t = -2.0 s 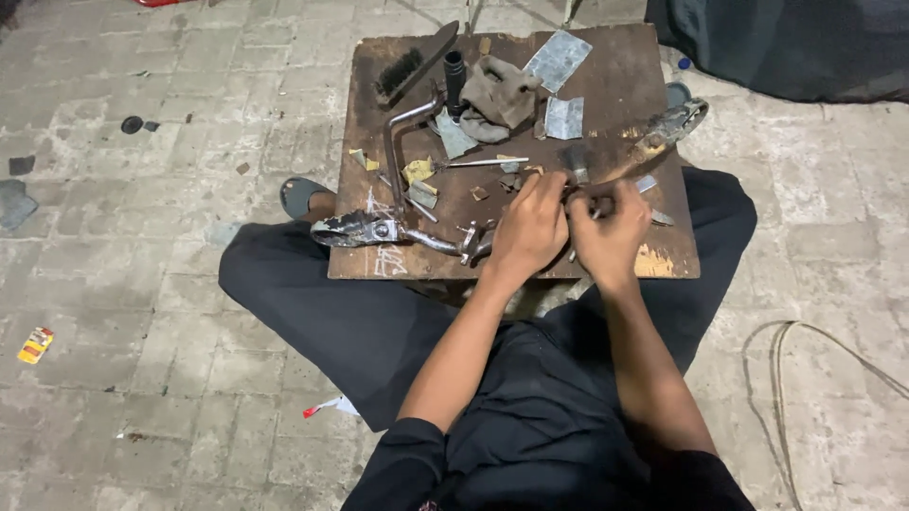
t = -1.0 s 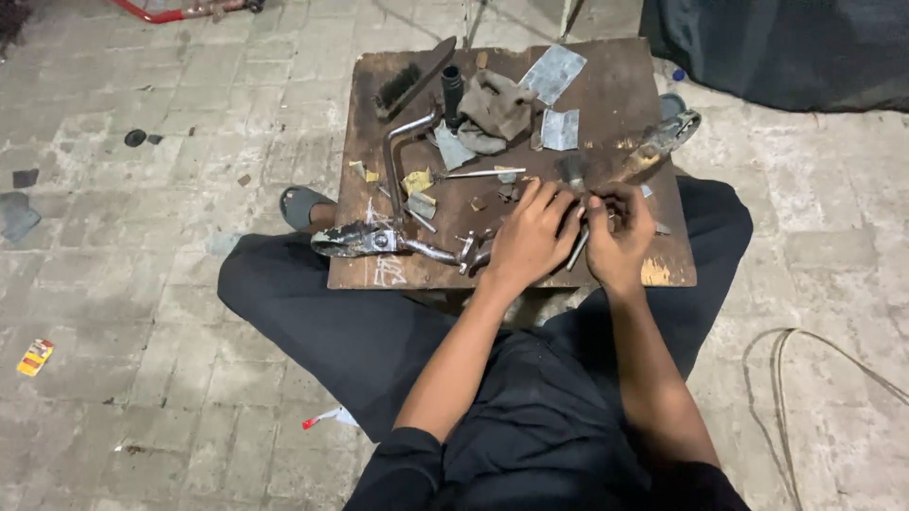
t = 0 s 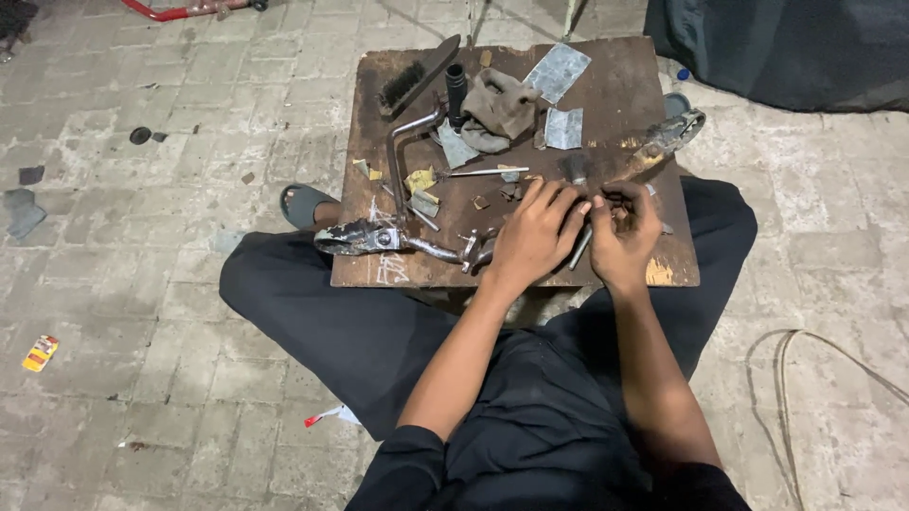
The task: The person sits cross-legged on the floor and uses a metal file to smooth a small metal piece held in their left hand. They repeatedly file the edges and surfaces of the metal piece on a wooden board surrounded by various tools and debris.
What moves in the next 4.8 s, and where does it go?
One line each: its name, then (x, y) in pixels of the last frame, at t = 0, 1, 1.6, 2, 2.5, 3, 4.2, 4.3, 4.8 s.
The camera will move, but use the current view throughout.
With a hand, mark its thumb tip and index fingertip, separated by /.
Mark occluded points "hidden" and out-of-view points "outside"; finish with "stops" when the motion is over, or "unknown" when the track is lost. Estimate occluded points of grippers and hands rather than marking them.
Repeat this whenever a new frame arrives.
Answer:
small piece of sandpaper: (596, 196) (604, 190) (587, 198) (585, 200) (572, 200) (591, 196) (603, 196) (601, 194) (589, 200)
left hand: (585, 207)/(578, 197) (547, 186)/(554, 194) (551, 185)/(558, 187) (553, 185)/(558, 184) (553, 186)/(559, 194) (553, 185)/(559, 198) stops
right hand: (601, 196)/(605, 190) (603, 187)/(605, 185) (580, 207)/(584, 199) (579, 203)/(574, 197) (574, 210)/(567, 207) (596, 208)/(590, 205) (606, 218)/(598, 208) (604, 211)/(595, 208) (587, 205)/(590, 214)

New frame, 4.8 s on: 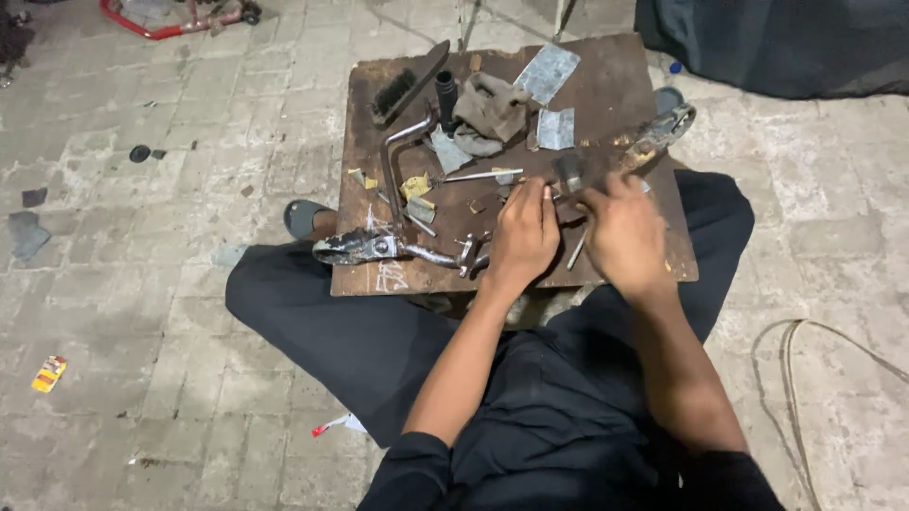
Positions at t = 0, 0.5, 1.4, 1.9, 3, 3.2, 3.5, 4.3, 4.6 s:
right hand: (582, 201)/(587, 210) (568, 209)/(576, 210) (566, 216)/(575, 216) (595, 210)/(597, 203) (579, 219)/(584, 211) (587, 213)/(594, 209) (585, 215)/(595, 212) (564, 219)/(567, 214) (565, 219)/(571, 216)

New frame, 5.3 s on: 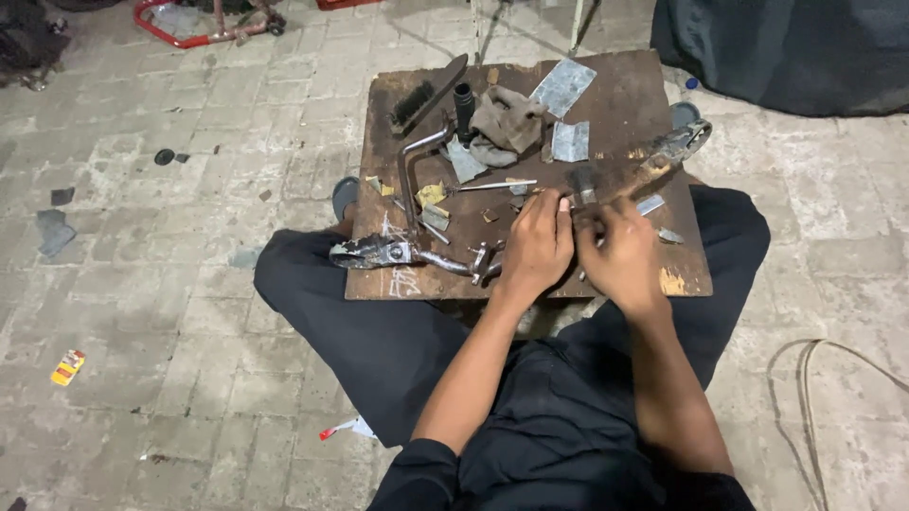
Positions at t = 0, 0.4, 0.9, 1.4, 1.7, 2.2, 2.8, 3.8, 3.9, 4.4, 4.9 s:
small piece of sandpaper: (591, 217) (601, 214) (585, 217) (583, 218) (585, 219) (641, 211) (606, 204) (591, 208) (580, 210) stops
right hand: (583, 226)/(591, 226) (601, 222)/(607, 215) (579, 229)/(583, 224) (578, 230)/(580, 224) (578, 231)/(579, 226) (641, 215)/(638, 223) (602, 212)/(606, 214) (593, 214)/(595, 218) (591, 225)/(584, 224) stops

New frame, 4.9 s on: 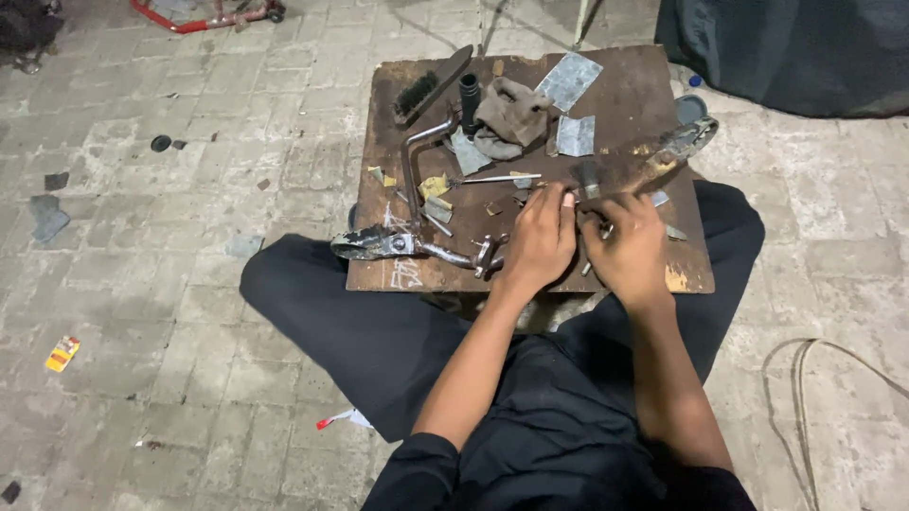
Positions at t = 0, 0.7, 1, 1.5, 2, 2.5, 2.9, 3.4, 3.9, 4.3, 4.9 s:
right hand: (591, 221)/(595, 222) (583, 220)/(590, 207) (589, 218)/(610, 195) (576, 219)/(588, 202) (591, 212)/(603, 208) (575, 227)/(584, 220) (573, 221)/(586, 215) (594, 216)/(604, 206) (581, 224)/(590, 210) (588, 219)/(594, 213) (595, 215)/(597, 213)

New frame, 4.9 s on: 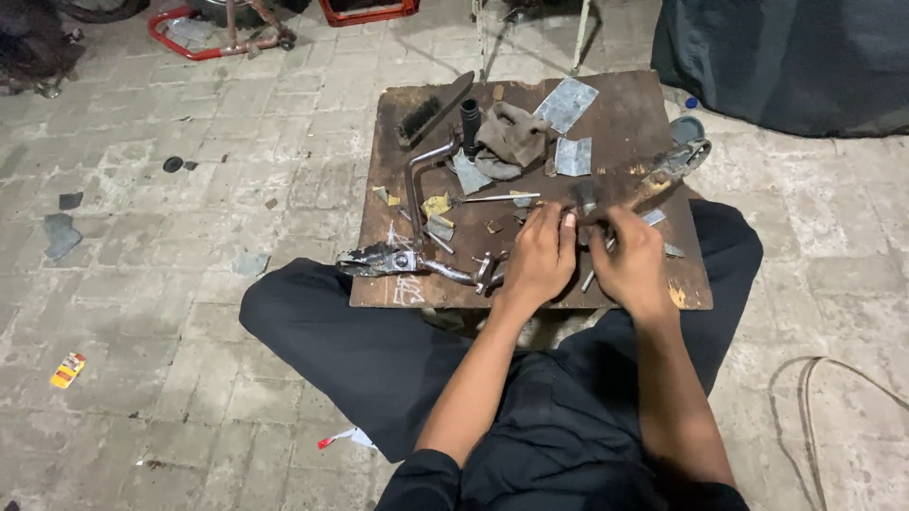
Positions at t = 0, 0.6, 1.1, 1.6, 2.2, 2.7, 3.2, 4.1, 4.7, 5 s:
small piece of sandpaper: (592, 220) (601, 222) (585, 227) (603, 221) (606, 223) (595, 225) (582, 230) stops
right hand: (596, 231)/(598, 228) (594, 230)/(600, 221) (577, 243)/(584, 235) (595, 230)/(598, 219) (598, 235)/(602, 227) (590, 236)/(594, 235) (584, 247)/(583, 240) (582, 245)/(578, 243) (580, 250)/(580, 247) (583, 244)/(586, 242)

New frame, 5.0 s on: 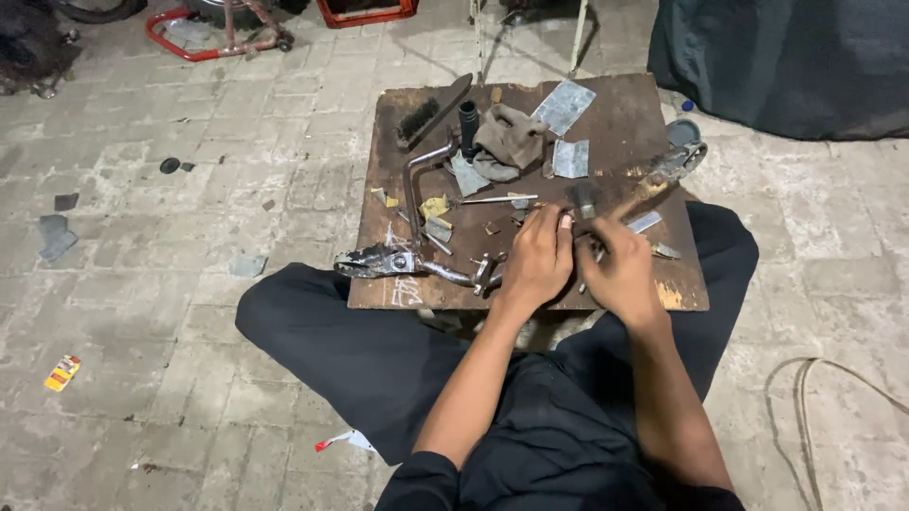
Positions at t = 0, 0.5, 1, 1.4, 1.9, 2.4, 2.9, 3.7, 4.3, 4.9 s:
small piece of sandpaper: (584, 229) (582, 230) (585, 227) (591, 228) (595, 235) (588, 237) (588, 238) (596, 226) (606, 221) (593, 224)
left hand: (567, 216)/(567, 219) (568, 215)/(567, 215) (578, 230)/(578, 219) (579, 231)/(576, 229) (586, 238)/(579, 237) (580, 237)/(581, 236) (582, 238)/(579, 243) (578, 238)/(581, 236) (556, 228)/(562, 217) (562, 232)/(564, 215)
right hand: (582, 243)/(585, 240) (581, 244)/(577, 237) (586, 233)/(591, 233) (591, 228)/(594, 222) (598, 244)/(601, 237) (589, 248)/(590, 239) (586, 246)/(592, 251) (590, 232)/(594, 230) (605, 231)/(608, 229) (589, 237)/(593, 227)

